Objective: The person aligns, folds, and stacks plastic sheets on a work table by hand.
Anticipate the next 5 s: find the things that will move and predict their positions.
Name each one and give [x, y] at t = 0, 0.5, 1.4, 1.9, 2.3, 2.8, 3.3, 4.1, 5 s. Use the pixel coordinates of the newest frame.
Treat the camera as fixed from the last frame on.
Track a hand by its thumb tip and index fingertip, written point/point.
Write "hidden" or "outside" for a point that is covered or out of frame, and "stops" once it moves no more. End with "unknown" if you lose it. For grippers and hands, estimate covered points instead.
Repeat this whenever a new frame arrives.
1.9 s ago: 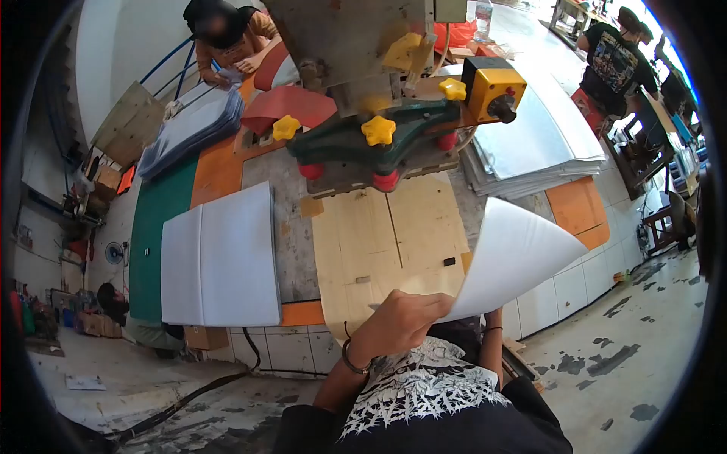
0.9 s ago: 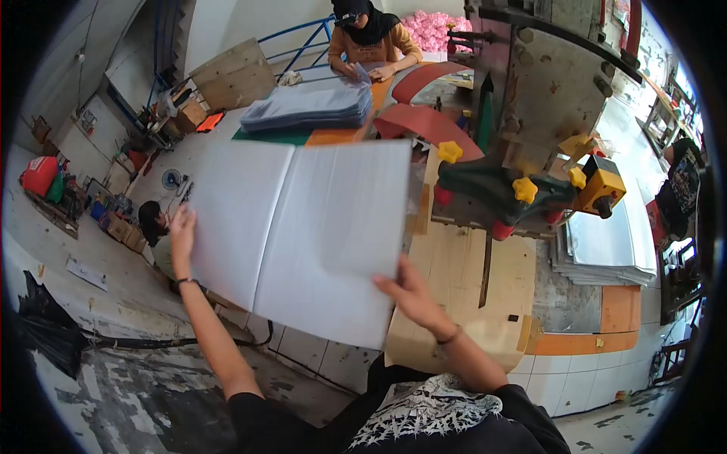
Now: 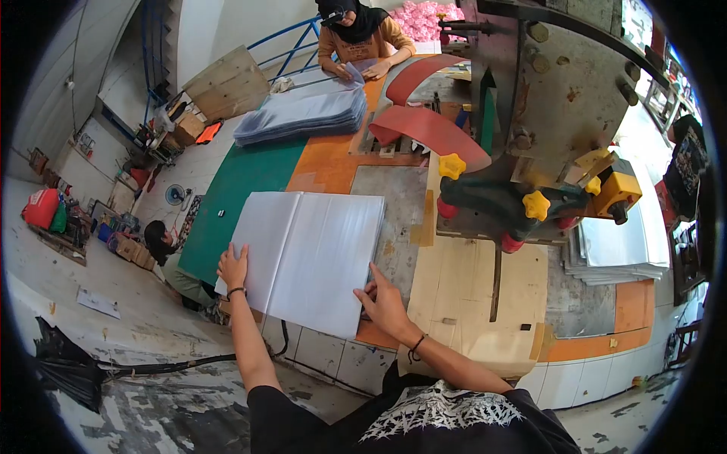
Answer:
left hand: [247, 247]/[229, 244] [247, 244]/[231, 240] [246, 239]/[224, 244] [256, 308]/[258, 300] [259, 300]/[256, 303] [272, 298]/[255, 304] [231, 284]/[225, 287] [239, 289]/[225, 290] [315, 314]/[294, 319]
right hand: [356, 294]/[372, 264] [355, 295]/[370, 264] [349, 339]/[351, 291] [354, 302]/[368, 275] [356, 302]/[369, 273] [347, 281]/[360, 249] [291, 193]/[294, 186] [282, 198]/[284, 192] [327, 192]/[339, 190]

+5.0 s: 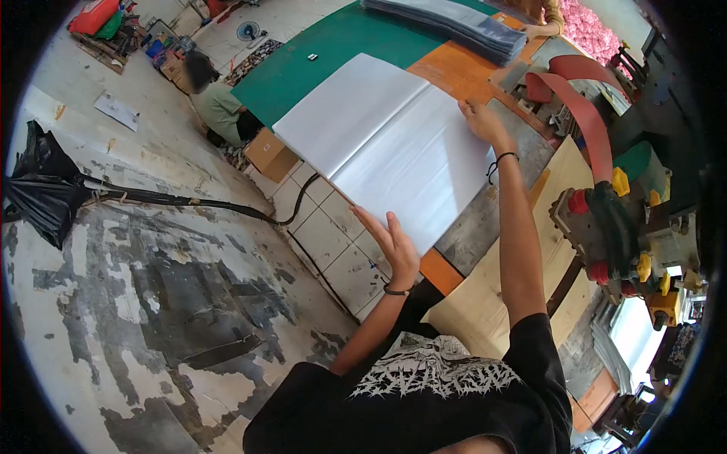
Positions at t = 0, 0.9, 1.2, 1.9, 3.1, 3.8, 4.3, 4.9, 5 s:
translucent white plastic sheet: [636, 335] [636, 335] [636, 335] [637, 345] [571, 366] [522, 421] [486, 156] [394, 148] [395, 147]
left hand: [389, 214]/[356, 207] [407, 244]/[368, 219] [512, 337]/[520, 336] [531, 362]/[534, 358] [559, 363]/[564, 348] [516, 383]/[532, 389] [248, 110]/[223, 72] [311, 99]/[305, 95] [309, 99]/[301, 93]
right hand: [462, 101]/[468, 106] [535, 426]/[528, 404] [640, 399]/[644, 390] [609, 370]/[618, 354] [606, 389]/[615, 390] [529, 447]/[532, 444] [591, 299]/[603, 277] [468, 180]/[483, 175] [471, 180]/[494, 173]

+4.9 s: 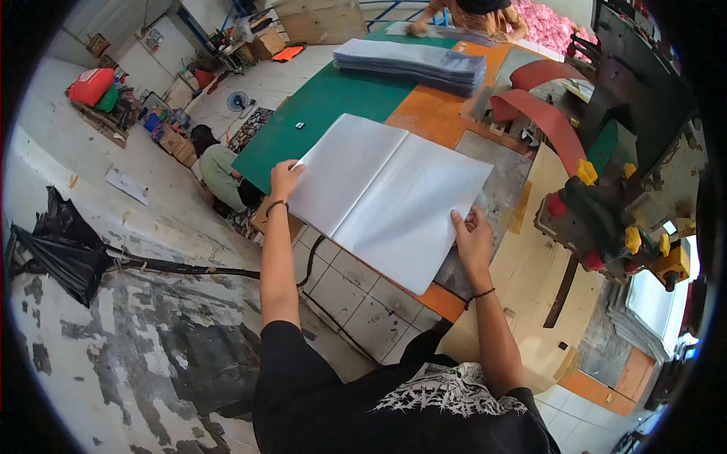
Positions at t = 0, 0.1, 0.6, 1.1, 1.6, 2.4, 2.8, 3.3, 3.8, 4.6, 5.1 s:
translucent white plastic sheet: [659, 301] [659, 301] [659, 301] [659, 301] [659, 306] [608, 365] [606, 360] [590, 362] [555, 438] outside [580, 435]
left hand: [304, 166]/[299, 163] [303, 166]/[295, 162] [300, 165]/[296, 163] [339, 153]/[332, 138] [544, 391]/[553, 388] [588, 357]/[590, 347] [574, 356]/[579, 331] [582, 363]/[588, 348] outside [530, 453]/outside [533, 383]/[559, 370]
right hand: [453, 213]/[467, 206] [455, 213]/[477, 201] [458, 220]/[475, 204] [612, 376]/[613, 370] [626, 321]/[648, 298] [597, 402]/[611, 389] [591, 355]/[605, 332] [617, 418]/[606, 420] outside outside unknown

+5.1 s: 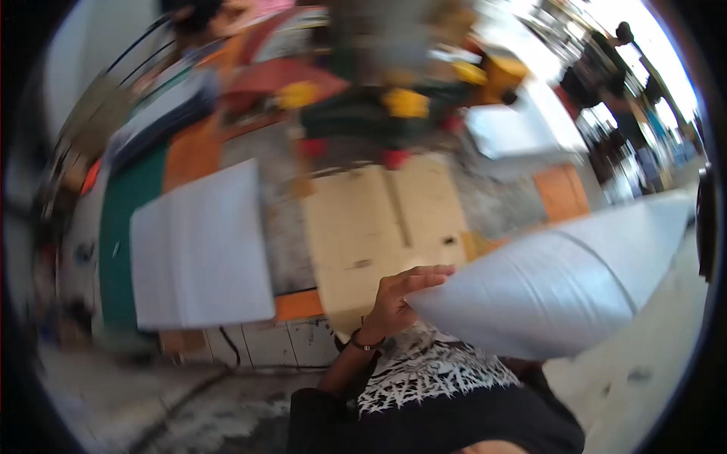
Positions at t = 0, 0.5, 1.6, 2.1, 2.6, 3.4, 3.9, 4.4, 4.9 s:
translucent white plastic sheet: [557, 284] [304, 230] [197, 261] stops
left hand: [439, 308]/[449, 281] [220, 355]/[216, 339] [132, 278]/[129, 277] [130, 273]/[132, 276] [136, 297]/[134, 299] stops
right hand: [603, 257]/[614, 254] [477, 244]/[478, 222] [254, 262]/[263, 231] [256, 258]/[263, 228] [255, 262]/[263, 226] [258, 266]/[265, 227] stops

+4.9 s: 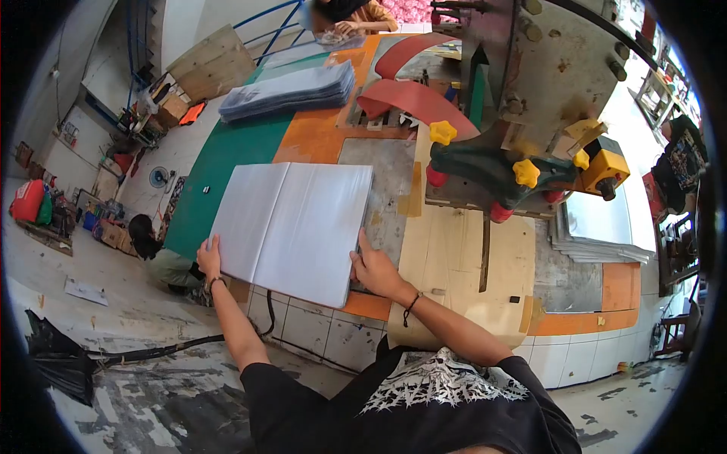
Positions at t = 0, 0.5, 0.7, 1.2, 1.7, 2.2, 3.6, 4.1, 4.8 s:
translucent white plastic sheet: [608, 221] [608, 221] [608, 221] [608, 221] [608, 221] [615, 218] [576, 304] [554, 369] [301, 229]
left hand: [217, 235]/[207, 239] [217, 234]/[207, 238] [216, 235]/[207, 238] [218, 236]/[208, 239] [202, 234]/[199, 234] [368, 301]/[380, 298] [532, 309]/[534, 303] [448, 344]/[477, 330] [212, 283]/[212, 280]
right hand: [351, 256]/[363, 232] [351, 257]/[363, 232] [351, 256]/[364, 230] [352, 266]/[357, 238] [630, 222]/[630, 211] [574, 252]/[586, 211] [591, 352]/[588, 346] [576, 349]/[573, 342] [378, 303]/[371, 280]

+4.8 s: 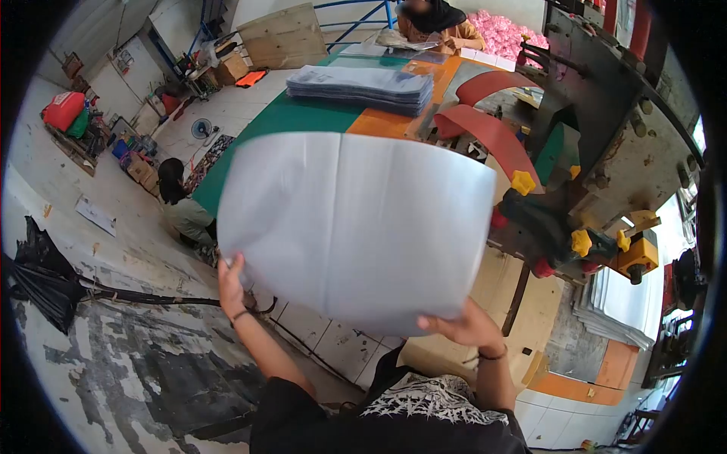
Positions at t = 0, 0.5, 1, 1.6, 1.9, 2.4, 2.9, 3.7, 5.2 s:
translucent white plastic sheet: [354, 227] [333, 223] [336, 222] [336, 224] [335, 223] [342, 221] [336, 227] [341, 223] [404, 235]
left hand: [239, 251]/[239, 248] [245, 215]/[237, 210] [250, 203]/[246, 197] [249, 204]/[246, 198] [250, 203]/[244, 196] [343, 281]/[314, 272] [354, 294]/[327, 283] [358, 295]/[326, 288] [397, 304]/[377, 284]
right hand: [419, 324]/[417, 299] [387, 270]/[400, 275] [391, 265]/[401, 270] [388, 268]/[401, 270] [387, 270]/[401, 270] [387, 272]/[403, 270] [386, 271]/[403, 270] [385, 272]/[400, 274] [585, 335]/[618, 296]

